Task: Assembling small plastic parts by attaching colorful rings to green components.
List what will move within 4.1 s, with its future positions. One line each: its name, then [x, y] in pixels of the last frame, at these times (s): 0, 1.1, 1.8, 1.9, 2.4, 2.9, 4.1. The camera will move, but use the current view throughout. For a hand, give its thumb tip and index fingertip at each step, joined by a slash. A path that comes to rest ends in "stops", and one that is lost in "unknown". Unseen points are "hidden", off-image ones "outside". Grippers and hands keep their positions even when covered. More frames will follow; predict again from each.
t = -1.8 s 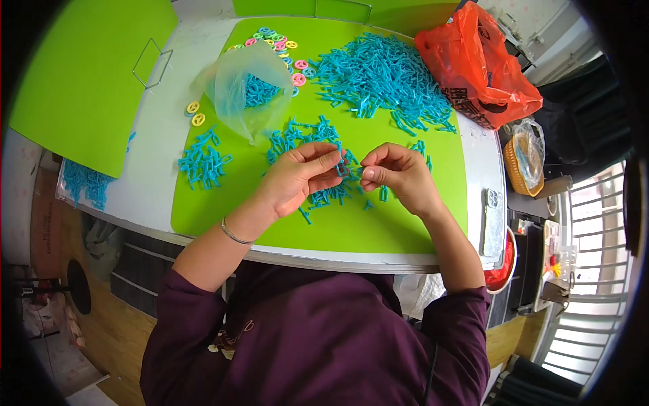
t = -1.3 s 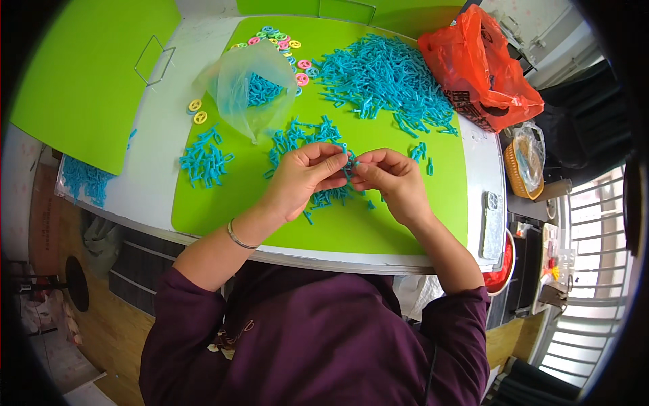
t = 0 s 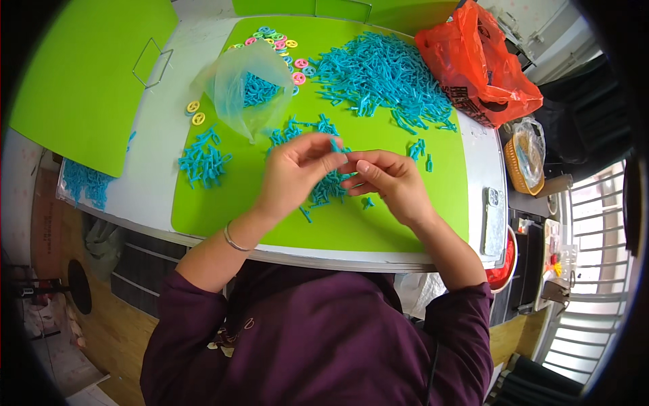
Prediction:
teal plastic branched piece: [336, 150] [290, 118] [291, 119] [293, 119] [344, 171] [342, 169] [336, 156]
teal plastic clip: hidden hidden hidden [347, 102] [366, 148] [369, 154] [351, 158]
left hand: [333, 154]/[336, 145] [283, 113]/[296, 102] [283, 112]/[297, 102] [284, 113]/[299, 104] [337, 163]/[357, 160] [335, 162]/[357, 157] [338, 160]/[346, 154]
right hand: [362, 163]/[350, 158] [378, 142]/[373, 139] [343, 100]/[346, 100] [345, 100]/[347, 101] [376, 154]/[376, 149] [373, 164]/[376, 160] [368, 165]/[364, 158]

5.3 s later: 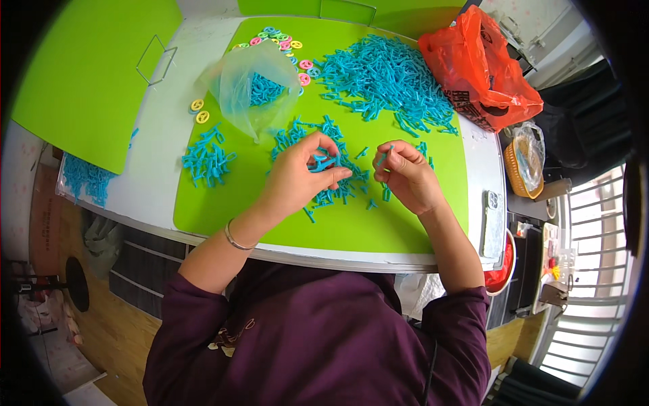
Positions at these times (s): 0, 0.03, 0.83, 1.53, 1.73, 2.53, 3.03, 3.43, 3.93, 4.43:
teal plastic branched piece: [323, 162] [325, 162] [335, 169] [344, 167] [348, 169] [348, 167] [355, 171] [347, 191] [307, 156] hidden
teal plastic clip: [383, 158] [383, 157] [364, 166] [365, 164] [367, 167] [361, 169] [366, 167] [356, 184] hidden hidden
left hand: [343, 174]/[342, 155] [343, 175]/[342, 155] [347, 190]/[348, 148] [343, 170]/[339, 132] [344, 170]/[343, 137] [346, 174]/[346, 154] [352, 176]/[345, 172] [343, 194]/[334, 192] [291, 149]/[287, 155] [185, 135]/[172, 146]
right hand: [394, 151]/[379, 148] [394, 152]/[379, 149] [370, 167]/[359, 165] [371, 163]/[366, 163] [375, 161]/[370, 160] [363, 173]/[362, 170] [369, 170]/[364, 168] [356, 189]/[356, 187] [370, 162]/[366, 158] [379, 170]/[380, 158]

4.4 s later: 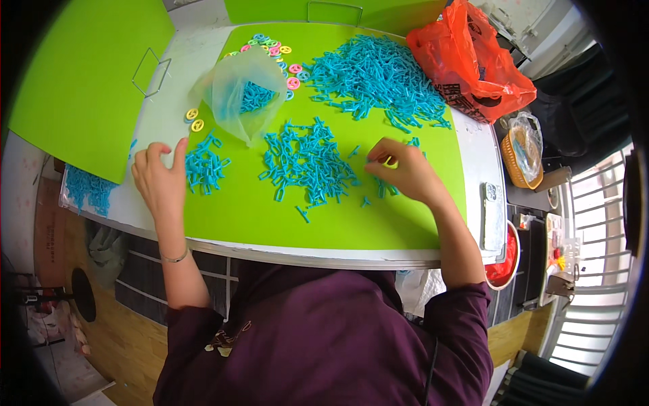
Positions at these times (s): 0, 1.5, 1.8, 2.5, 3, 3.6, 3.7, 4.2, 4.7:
teal plastic branched piece: hidden [324, 147] [326, 162] [343, 164] [298, 142] [348, 159] [345, 159] [349, 168] [352, 171]
teal plastic clip: hidden [382, 185] [373, 164] [351, 170] hidden hidden hidden hidden hidden
teal plastic clip: hidden hidden hidden hidden hidden [361, 150] [358, 154] [356, 155] [373, 159]
left hand: [182, 143]/[170, 154] [310, 130]/[325, 128] [324, 147]/[339, 141] [342, 167]/[343, 136] [296, 129]/[299, 105] [336, 162]/[338, 135] [337, 164]/[342, 143] [339, 164]/[344, 158] [340, 167]/[346, 160]
right hand: [373, 168]/[373, 157] [383, 195]/[395, 187] [382, 176]/[387, 166] [359, 177]/[359, 167] [374, 142]/[371, 128] [366, 162]/[356, 142] [364, 163]/[354, 141] [361, 165]/[351, 151] [375, 155]/[366, 150]

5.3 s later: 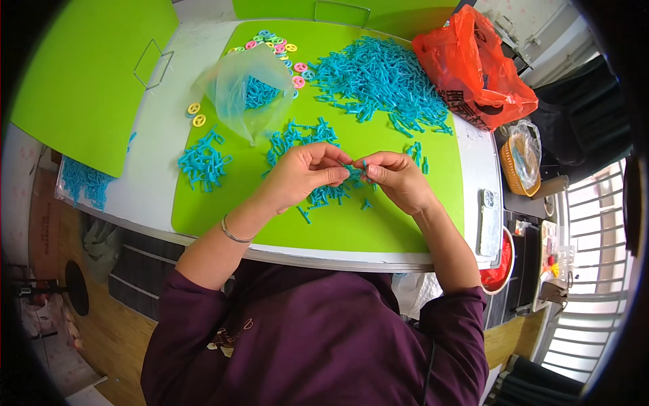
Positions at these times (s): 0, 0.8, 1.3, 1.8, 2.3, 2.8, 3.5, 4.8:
teal plastic branched piece: [353, 173] [353, 173] [353, 174] [352, 183] [355, 168] [334, 155] [352, 170] [351, 166]
teal plastic clip: hidden hidden hidden hidden hidden [381, 177] [362, 162] [353, 174]
left hand: [344, 174]/[348, 165] [346, 177]/[347, 164] [346, 176]/[347, 164] [348, 175]/[340, 182] [353, 167]/[349, 171] [327, 146]/[337, 150] [350, 173]/[353, 171] [345, 170]/[345, 160]
right hand: [370, 168]/[363, 163] [370, 167]/[364, 165] [369, 168]/[363, 165] [367, 173]/[363, 170] [372, 159]/[365, 157] [378, 183]/[380, 173] [364, 182]/[369, 174] [358, 176]/[356, 174]

